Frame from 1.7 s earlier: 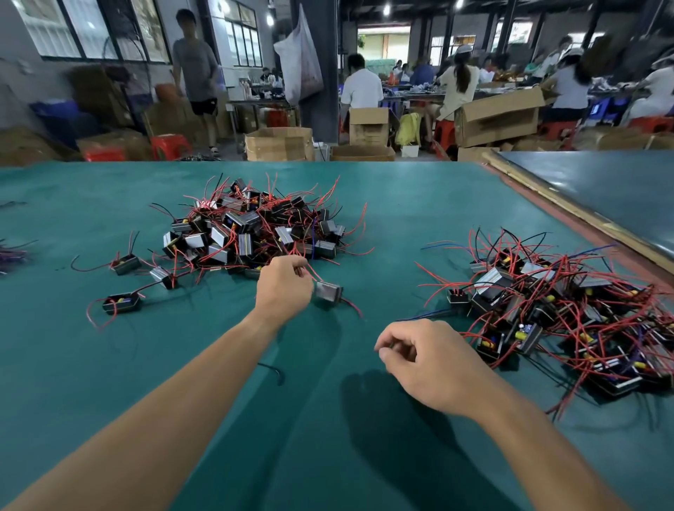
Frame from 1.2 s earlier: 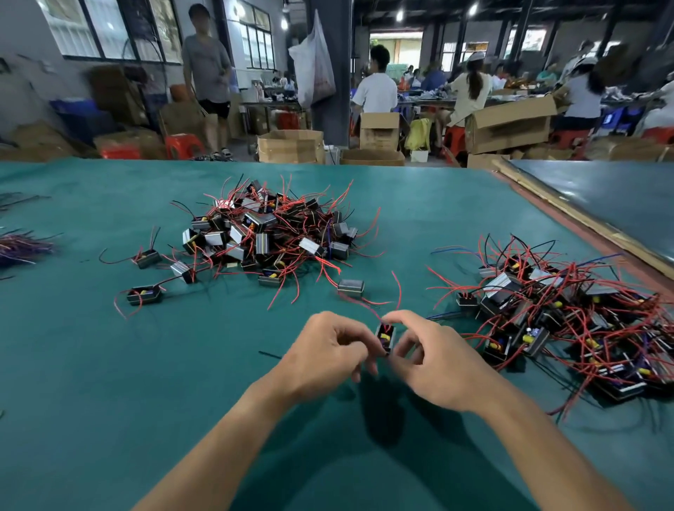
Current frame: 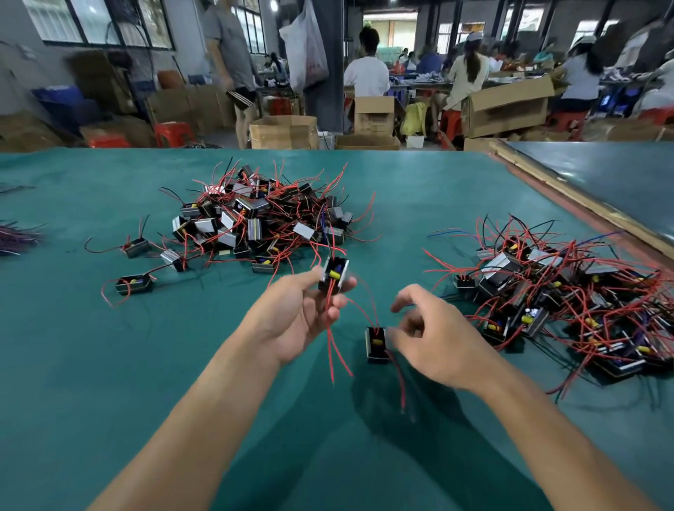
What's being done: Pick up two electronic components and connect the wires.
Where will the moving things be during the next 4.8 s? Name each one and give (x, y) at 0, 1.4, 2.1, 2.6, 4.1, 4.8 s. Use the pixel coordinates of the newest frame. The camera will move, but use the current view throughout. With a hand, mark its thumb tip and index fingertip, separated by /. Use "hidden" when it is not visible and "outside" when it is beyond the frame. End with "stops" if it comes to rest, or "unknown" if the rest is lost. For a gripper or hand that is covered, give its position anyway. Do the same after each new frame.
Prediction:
black electronic module with red and black wires: (376, 345) (397, 334) (398, 345) (402, 347) hidden hidden
black and silver module with yellow part and red wires: (334, 274) (330, 351) (330, 362) (328, 367) (336, 381) (343, 380)
left hand: (324, 269)/(346, 276) (344, 326)/(336, 335) (345, 325)/(346, 330) (340, 323)/(346, 319) (374, 372)/(372, 351) (375, 347)/(371, 364)
right hand: (383, 334)/(390, 318) (393, 324)/(386, 318) (387, 333)/(392, 338) (392, 317)/(383, 322) (386, 324)/(384, 338) (373, 335)/(380, 343)

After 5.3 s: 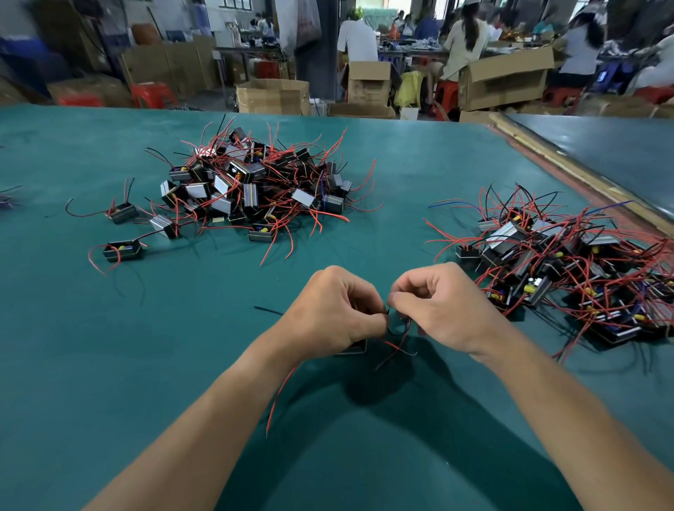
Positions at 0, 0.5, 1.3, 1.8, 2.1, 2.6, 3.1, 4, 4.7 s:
left hand: (388, 321)/(384, 329) (378, 323)/(381, 333) (393, 317)/(371, 304) (391, 313)/(382, 317) (386, 310)/(378, 313) (384, 314)/(379, 317) (385, 304)/(385, 311) (387, 304)/(389, 315) (382, 299)/(381, 312)
right hand: (389, 297)/(392, 314) (385, 304)/(392, 315) (383, 302)/(384, 307) (383, 299)/(383, 300) (389, 301)/(380, 302) (387, 306)/(393, 319) (387, 316)/(390, 315) (389, 306)/(408, 314) (388, 299)/(400, 318)

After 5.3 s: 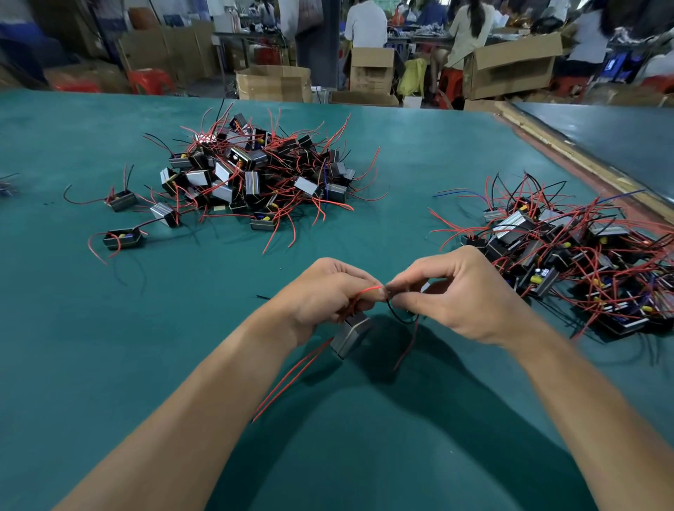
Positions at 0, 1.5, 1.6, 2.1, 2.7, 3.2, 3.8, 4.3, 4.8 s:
black electronic module with red and black wires: (430, 288) (430, 292) (430, 296) (424, 293) (418, 290) (418, 290) (418, 290) (416, 294) (415, 298)
black and silver module with yellow part and red wires: (351, 334) (352, 333) (351, 333) (350, 333) (337, 327) (339, 326) (334, 325) (337, 327) (344, 331)
left hand: (384, 294)/(387, 303) (387, 296)/(388, 303) (389, 298)/(389, 307) (386, 298)/(385, 308) (373, 283)/(374, 290) (372, 278)/(372, 289) (368, 275)/(364, 288) (369, 274)/(364, 278) (407, 339)/(409, 317)
right hand: (389, 299)/(385, 294) (391, 298)/(396, 306) (393, 300)/(398, 309) (394, 304)/(403, 312) (373, 361)/(362, 351) (364, 348)/(361, 350) (363, 346)/(369, 352) (389, 291)/(391, 300) (399, 277)/(396, 273)

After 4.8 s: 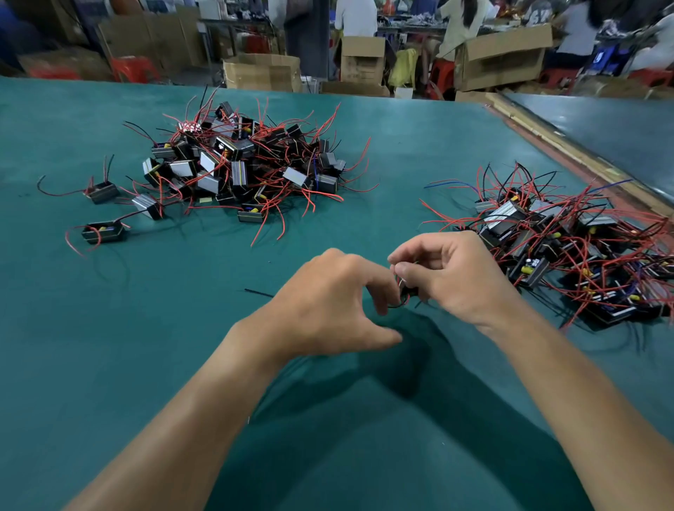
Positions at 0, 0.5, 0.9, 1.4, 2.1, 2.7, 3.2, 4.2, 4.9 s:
black electronic module with red and black wires: (408, 290) (409, 294) (410, 300) (407, 304) (406, 302) (412, 296) (407, 297) stops
left hand: (400, 331)/(401, 308) (355, 283)/(368, 282) (365, 272)/(371, 275) (386, 296)/(375, 301) (376, 294)/(373, 304) (364, 281)/(375, 285) (382, 288)/(386, 291) (379, 279)/(378, 292) (379, 289)/(375, 300)
right hand: (391, 268)/(388, 264) (389, 273)/(394, 258) (383, 281)/(386, 264) (376, 287)/(379, 275) (375, 283)/(378, 265) (379, 284)/(385, 291) (378, 279)/(380, 281) (387, 278)/(387, 284) (383, 289)/(377, 288)

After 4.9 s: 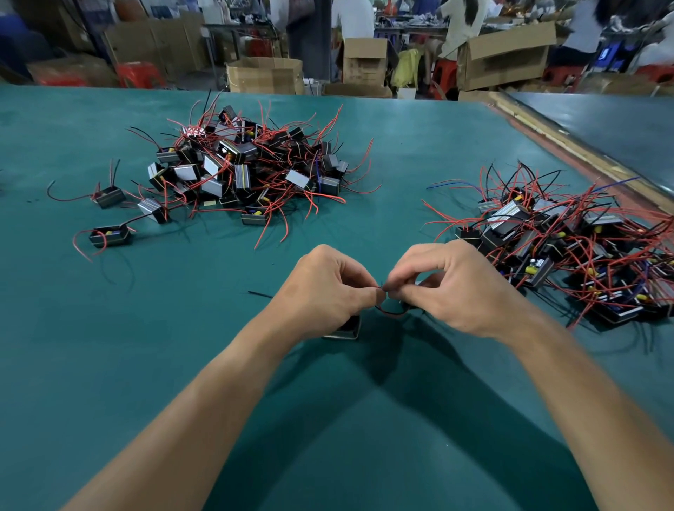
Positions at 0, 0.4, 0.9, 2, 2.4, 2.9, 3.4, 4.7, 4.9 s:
black electronic module with red and black wires: (411, 300) hidden hidden hidden hidden (426, 285) (428, 287) hidden hidden
left hand: (383, 291)/(379, 302) (382, 304)/(380, 313) (379, 296)/(384, 301) (380, 292)/(381, 305) (382, 285)/(385, 300) (377, 286)/(379, 300) (378, 287)/(381, 301) (388, 297)/(393, 306) (387, 283)/(390, 290)
right hand: (387, 291)/(381, 290) (380, 298)/(384, 301) (380, 284)/(382, 278) (381, 285)/(392, 301) (383, 280)/(393, 295) (382, 286)/(389, 295) (385, 289)/(388, 294) (395, 298)/(407, 314) (387, 282)/(394, 295)

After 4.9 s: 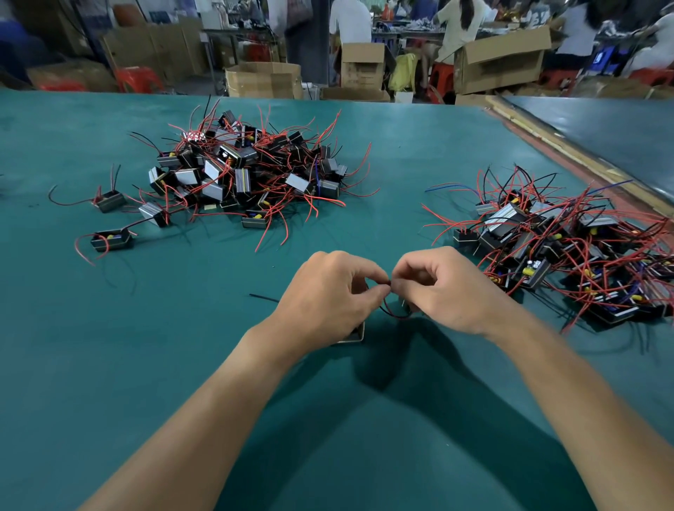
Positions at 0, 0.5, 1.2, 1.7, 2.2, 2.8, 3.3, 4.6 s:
black and silver module with yellow part and red wires: (353, 334) (349, 330) (360, 327) (401, 286) (535, 192) hidden hidden hidden
silver-sided module with red wires: (297, 183) (297, 183) (297, 183) (297, 183) (297, 183) (297, 183) (318, 206) (365, 286)
left hand: (387, 284)/(391, 291) (390, 285)/(389, 286) (375, 265)/(381, 272) (387, 248)/(389, 252) (358, 232)/(355, 230) (315, 208)/(290, 164) (303, 212)/(307, 195) (342, 290)/(353, 264)
right hand: (387, 283)/(395, 296) (396, 281)/(397, 291) (377, 301)/(384, 295) (369, 306)/(387, 293) (510, 193)/(524, 159) (409, 264)/(401, 246) (398, 282)/(392, 283) (368, 299)/(370, 284)

